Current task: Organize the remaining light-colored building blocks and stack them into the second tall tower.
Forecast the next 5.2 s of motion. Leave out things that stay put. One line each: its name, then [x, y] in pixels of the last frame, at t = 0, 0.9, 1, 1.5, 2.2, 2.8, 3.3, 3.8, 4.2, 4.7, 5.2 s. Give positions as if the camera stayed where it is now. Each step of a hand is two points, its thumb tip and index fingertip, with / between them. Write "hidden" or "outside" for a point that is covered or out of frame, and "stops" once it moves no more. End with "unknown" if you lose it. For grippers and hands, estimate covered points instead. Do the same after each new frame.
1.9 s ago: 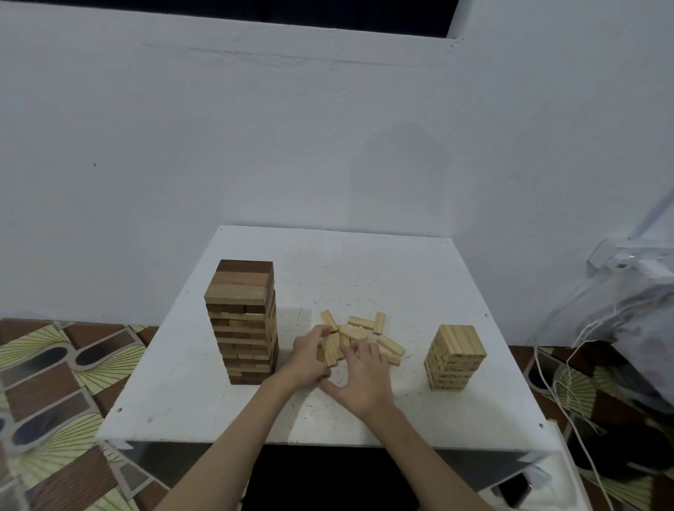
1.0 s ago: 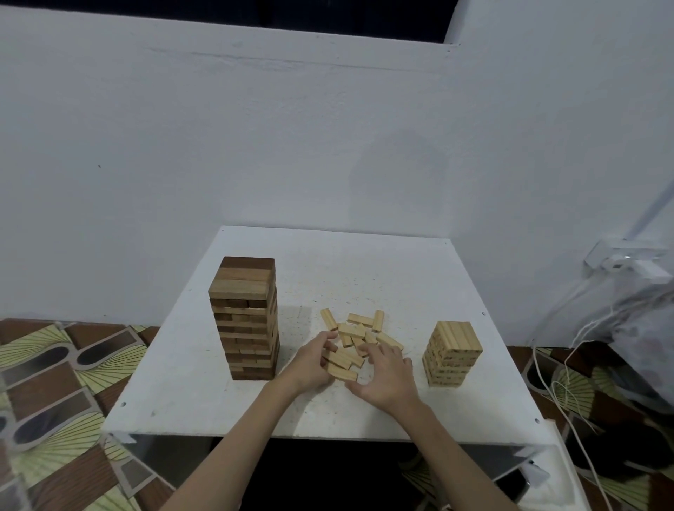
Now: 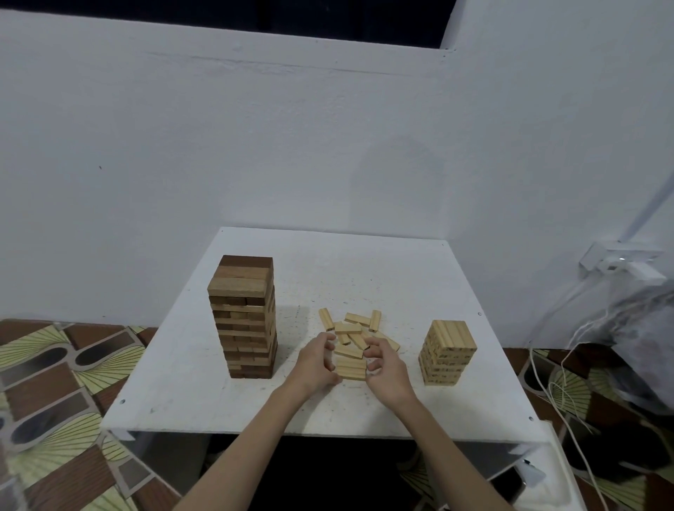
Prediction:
set of three light wooden blocks: [350, 365] [344, 359] [344, 359] [344, 359] [345, 359] [344, 359] [345, 359] [349, 334] [384, 300] [455, 322] [460, 329]
left hand: [344, 379]/[336, 338] [334, 375]/[327, 341] [335, 374]/[327, 341] [336, 372]/[326, 343] [338, 371]/[325, 343] [339, 370]/[325, 344] [338, 371]/[325, 345] [341, 344]/[327, 319] [376, 312]/[360, 283] [448, 334]/[427, 303] [455, 343]/[433, 310]
right hand: [371, 374]/[362, 342] [360, 371]/[360, 347] [360, 372]/[361, 347] [361, 368]/[361, 348] [363, 363]/[362, 349] [359, 363]/[362, 348] [359, 364]/[361, 350] [366, 340]/[367, 324] [404, 305]/[407, 283] [474, 330]/[478, 306] [479, 339]/[481, 315]

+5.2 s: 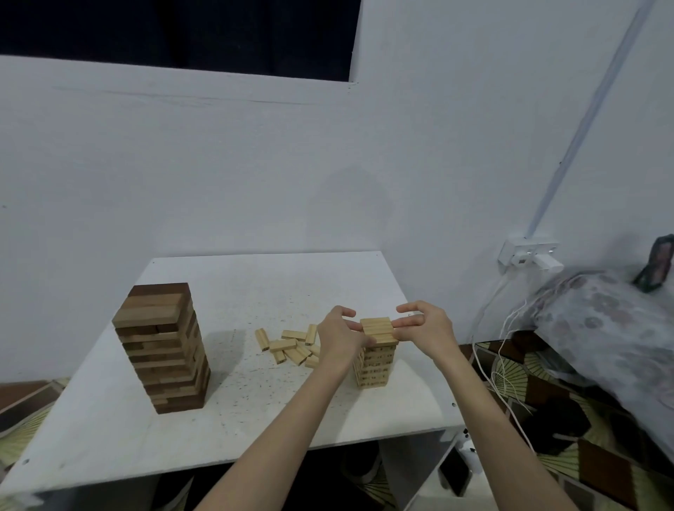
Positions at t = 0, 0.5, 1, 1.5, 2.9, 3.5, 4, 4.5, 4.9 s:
left hand: [374, 344]/[355, 316] [374, 343]/[354, 318] [373, 330]/[344, 295] [380, 361]/[364, 299] [373, 358]/[360, 297] [377, 356]/[364, 295] [320, 334]/[330, 310] [381, 360]/[348, 301] [380, 362]/[343, 309]
right hand: [397, 337]/[397, 314] [396, 338]/[395, 316] [411, 319]/[399, 295] [385, 359]/[369, 294] [381, 357]/[365, 295] [386, 356]/[370, 297] [357, 326]/[400, 290] [364, 342]/[401, 291] [357, 330]/[410, 293]

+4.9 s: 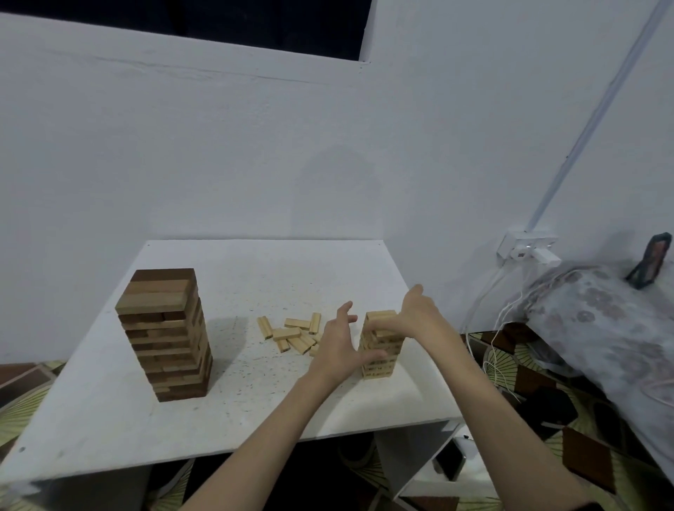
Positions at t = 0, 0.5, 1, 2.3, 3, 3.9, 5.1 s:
left hand: [390, 353]/[351, 299] [363, 328]/[356, 313] [395, 328]/[364, 305] [393, 348]/[374, 279] [385, 346]/[375, 280] [278, 337]/[282, 326] [282, 360]/[267, 332]
right hand: [366, 320]/[419, 285] [444, 311]/[412, 311] [437, 314]/[406, 304] [398, 347]/[385, 273] [396, 344]/[380, 275] [311, 340]/[303, 331] [299, 357]/[290, 338]

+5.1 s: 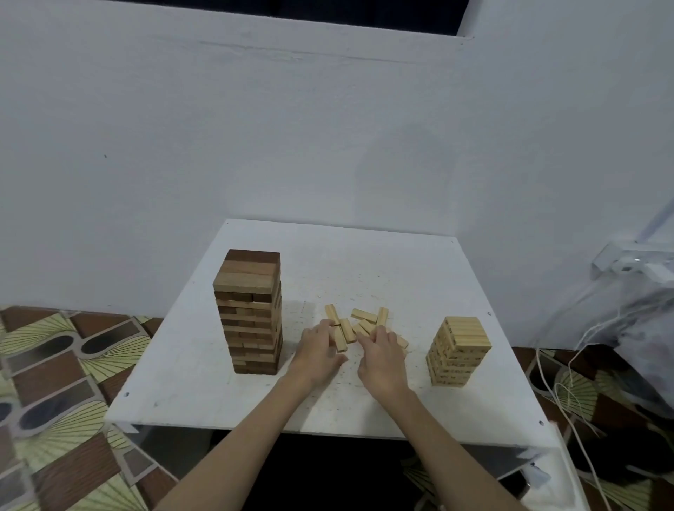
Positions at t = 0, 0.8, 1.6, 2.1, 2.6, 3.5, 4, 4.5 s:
set of three light wooden blocks: [348, 334] [352, 341] [349, 359] [349, 359] [350, 355] [456, 319] [465, 326] [463, 328]
left hand: [348, 352]/[335, 321] [359, 362]/[349, 315] [351, 375]/[346, 325] [351, 376]/[344, 324] [355, 372]/[346, 320] [469, 335]/[440, 268] [486, 341]/[450, 276] [484, 350]/[453, 280]
right hand: [366, 351]/[357, 330] [370, 357]/[362, 321] [354, 380]/[358, 327] [352, 380]/[352, 325] [352, 371]/[351, 323] [462, 338]/[456, 277] [477, 344]/[468, 289] [478, 348]/[468, 288]

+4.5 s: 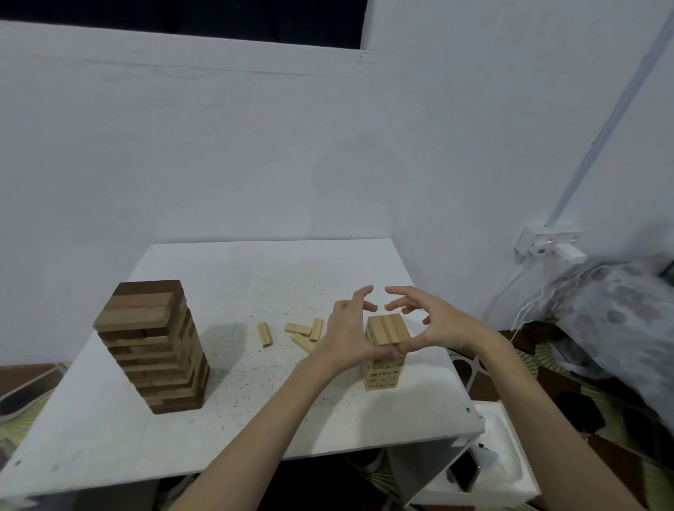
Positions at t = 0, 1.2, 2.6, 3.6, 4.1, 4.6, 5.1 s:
set of three light wooden blocks: hidden hidden [305, 347] [285, 360] [290, 367] [282, 368] [284, 367]
left hand: [401, 350]/[370, 284] [395, 353]/[366, 284] [271, 349]/[271, 328] [302, 370]/[289, 342] [291, 385]/[282, 338] [280, 387]/[270, 342] [284, 383]/[269, 337]
right hand: [398, 348]/[386, 290] [392, 353]/[376, 294] [323, 377]/[315, 351] [310, 378]/[297, 351] [314, 353]/[304, 339] [304, 357]/[284, 344] [294, 387]/[287, 337]

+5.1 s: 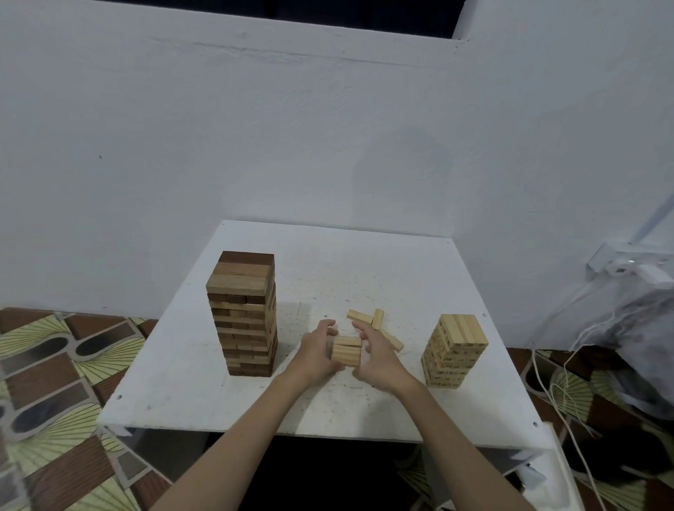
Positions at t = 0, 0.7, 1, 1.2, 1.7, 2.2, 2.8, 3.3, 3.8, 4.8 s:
set of three light wooden blocks: [347, 351] [346, 351] [347, 349] [346, 348] [346, 347] [346, 347] [347, 348] [347, 349] [352, 323] [454, 304]
left hand: [346, 367]/[334, 320] [343, 362]/[326, 327] [340, 360]/[324, 330] [337, 358]/[323, 329] [337, 356]/[324, 332] [338, 357]/[324, 332] [339, 357]/[325, 332] [339, 359]/[325, 334] [343, 334]/[326, 308] [449, 316]/[424, 283]
right hand: [356, 372]/[351, 323] [367, 356]/[370, 329] [366, 354]/[366, 334] [365, 353]/[367, 334] [365, 353]/[365, 335] [363, 354]/[364, 339] [364, 354]/[366, 339] [363, 354]/[365, 341] [368, 329]/[371, 314] [475, 311]/[482, 294]

